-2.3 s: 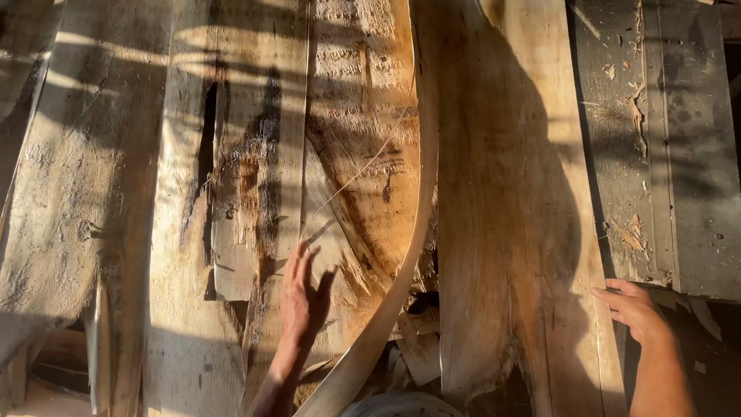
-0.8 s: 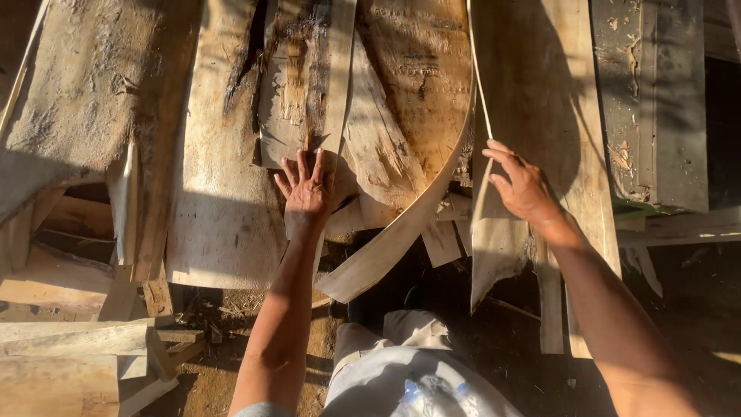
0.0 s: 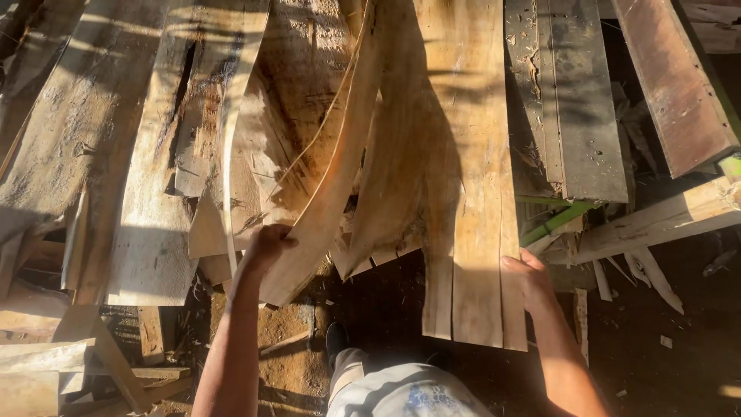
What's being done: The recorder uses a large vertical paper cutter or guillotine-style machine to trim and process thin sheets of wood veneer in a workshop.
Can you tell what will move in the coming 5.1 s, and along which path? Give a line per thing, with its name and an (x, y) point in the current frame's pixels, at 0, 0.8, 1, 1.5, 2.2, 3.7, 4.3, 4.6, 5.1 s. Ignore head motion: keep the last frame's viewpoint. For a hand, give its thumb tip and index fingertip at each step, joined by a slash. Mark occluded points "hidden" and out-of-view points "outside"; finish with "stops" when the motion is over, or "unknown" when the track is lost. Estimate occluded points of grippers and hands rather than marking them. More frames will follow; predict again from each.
pale veneer sheet with notched end: (428, 139) (412, 133) (428, 128) (533, 136) (459, 127) (465, 116) (463, 103) stops
green cutter blade arm with handle: (677, 81) (677, 81) (677, 81) (677, 81) (677, 81) outside outside (686, 4) outside
left hand: (291, 240)/(289, 232) (328, 288)/(326, 286) (338, 286)/(329, 286) (501, 265)/(494, 240) (414, 215)/(409, 222) (428, 224)/(417, 225) (444, 178)/(423, 174) (437, 178)/(409, 170) (439, 180)/(410, 173)
right hand: (504, 258)/(507, 248) (504, 239)/(531, 228) (527, 236)/(546, 212) (650, 189)/(628, 150) (530, 226)/(544, 200) (709, 196)/(682, 191) (705, 178)/(693, 162) (677, 201)/(669, 182) (693, 185)/(692, 167)

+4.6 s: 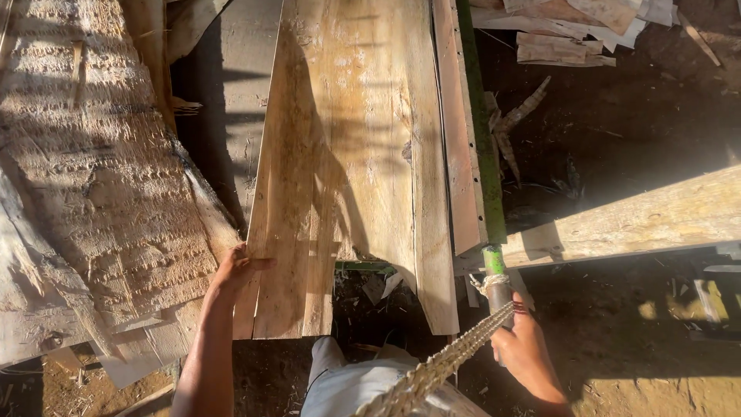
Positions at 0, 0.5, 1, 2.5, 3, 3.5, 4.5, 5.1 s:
pale veneer sheet with notched end: (353, 145) (350, 149) (360, 132) (349, 116) (350, 111) (339, 140) (336, 135) (318, 129)
green cutter blade arm with handle: (471, 133) (478, 128) (476, 125) (452, 136) (473, 139) (476, 141) (477, 124) (477, 124)
left hand: (276, 263)/(256, 245) (279, 266)/(258, 249) (291, 248)/(280, 231) (287, 175)/(279, 163) (280, 186)/(267, 175) (249, 245)/(270, 246) (248, 281)/(251, 267) (362, 194)/(346, 170)
right hand: (491, 324)/(494, 294) (500, 316)/(512, 285) (495, 317)/(509, 290) (457, 323)/(463, 307) (482, 322)/(495, 302) (536, 304)/(506, 291) (419, 308)/(439, 283) (422, 292)/(417, 295)

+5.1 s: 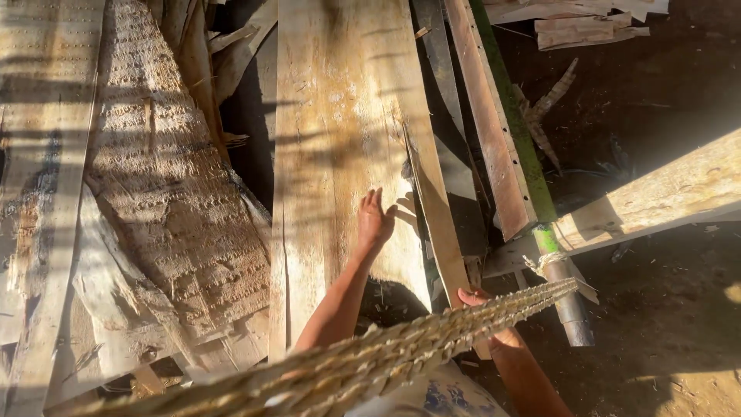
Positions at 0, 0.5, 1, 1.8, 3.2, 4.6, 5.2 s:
pale veneer sheet with notched end: (347, 151) (352, 152) (345, 164) (348, 163) (370, 148) (361, 170) (275, 136)
left hand: (394, 206)/(377, 186) (407, 186)/(410, 187) (394, 176)/(399, 177) (401, 181)/(400, 187) (299, 278)/(279, 268) (299, 193)/(289, 192) (246, 166)/(227, 157)
right hand: (464, 296)/(460, 300) (459, 293)/(447, 289) (457, 293)/(448, 282) (460, 293)/(450, 285) (447, 292)/(461, 264) (479, 329)/(483, 306) (467, 340)/(469, 331)

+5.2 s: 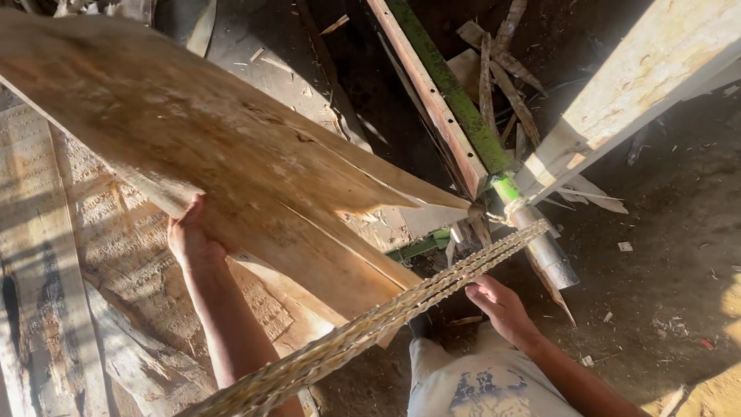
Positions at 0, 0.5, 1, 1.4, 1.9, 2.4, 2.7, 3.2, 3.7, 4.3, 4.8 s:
pale veneer sheet with notched end: (220, 156) (244, 204) (278, 191) (297, 197) (293, 252) (296, 281) (287, 251) (287, 251) (278, 266) (279, 281) (273, 298)
green cutter blade arm with handle: (440, 98) (440, 98) (440, 98) (440, 98) (440, 98) (440, 98) (440, 98) (440, 98) (450, 137) (447, 117) (438, 118)
left hand: (200, 195)/(184, 192) (254, 275)/(262, 270) (320, 272)/(321, 267) (282, 254)/(290, 245) (302, 322)/(320, 312) (320, 342)/(323, 331) (323, 328)/(322, 316) (318, 320)/(323, 317) (322, 312)/(327, 312) (333, 326)/(339, 314) (336, 336)/(341, 329)
right hand: (471, 290)/(473, 280) (465, 313)/(454, 290) (514, 277)/(513, 269) (538, 271)/(540, 266) (558, 226)/(567, 211) (546, 230)/(557, 210) (549, 220)/(549, 202) (575, 209)/(547, 192) (503, 235)/(507, 214) (513, 240)/(520, 214) (507, 229)/(528, 240)

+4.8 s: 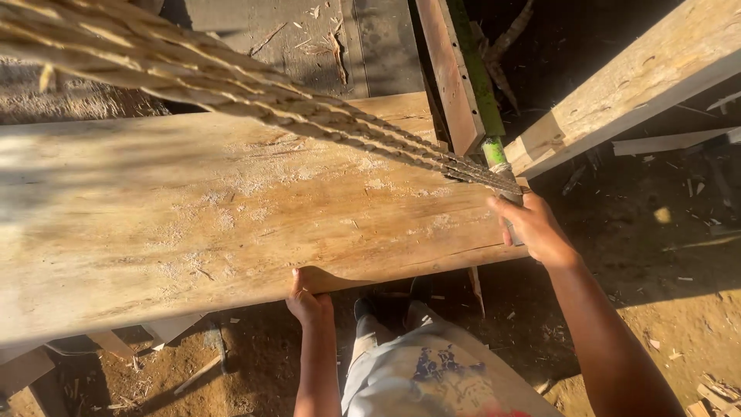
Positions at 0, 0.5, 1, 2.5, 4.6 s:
pale veneer sheet with notched end: (237, 214) (231, 224) (227, 227) (256, 201) outside
green cutter blade arm with handle: (461, 79) (479, 90) stops
left hand: (293, 270)/(299, 266) (275, 298)/(270, 291) (260, 310)/(260, 300) (273, 268)/(284, 261) outside
right hand: (492, 203)/(505, 220) (511, 262)/(528, 246) (440, 206)/(451, 207) (533, 218)/(551, 211) (257, 186)/(255, 172)

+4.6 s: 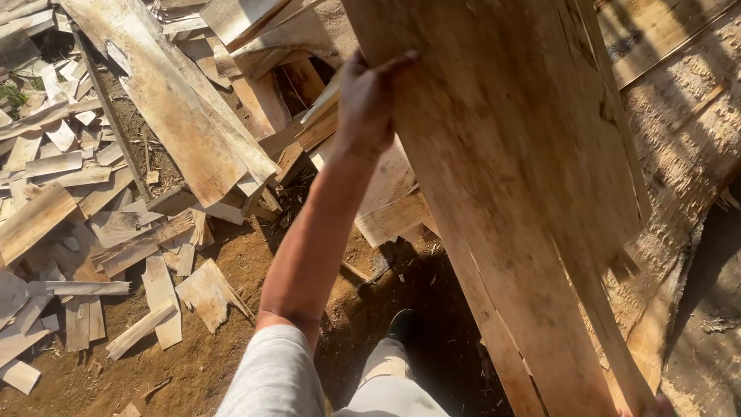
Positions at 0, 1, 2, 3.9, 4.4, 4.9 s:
veneer sheet with dark-rimmed hole: (660, 35) (660, 35) (660, 35) (696, 177) (631, 194) (595, 209)
left hand: (405, 61)/(404, 44) (476, 357)/(485, 345) (474, 270)/(507, 230) unknown
right hand: (636, 381)/(637, 359) (532, 410)/(534, 395) (512, 267)/(527, 254) outside outside (688, 410)/(713, 410)

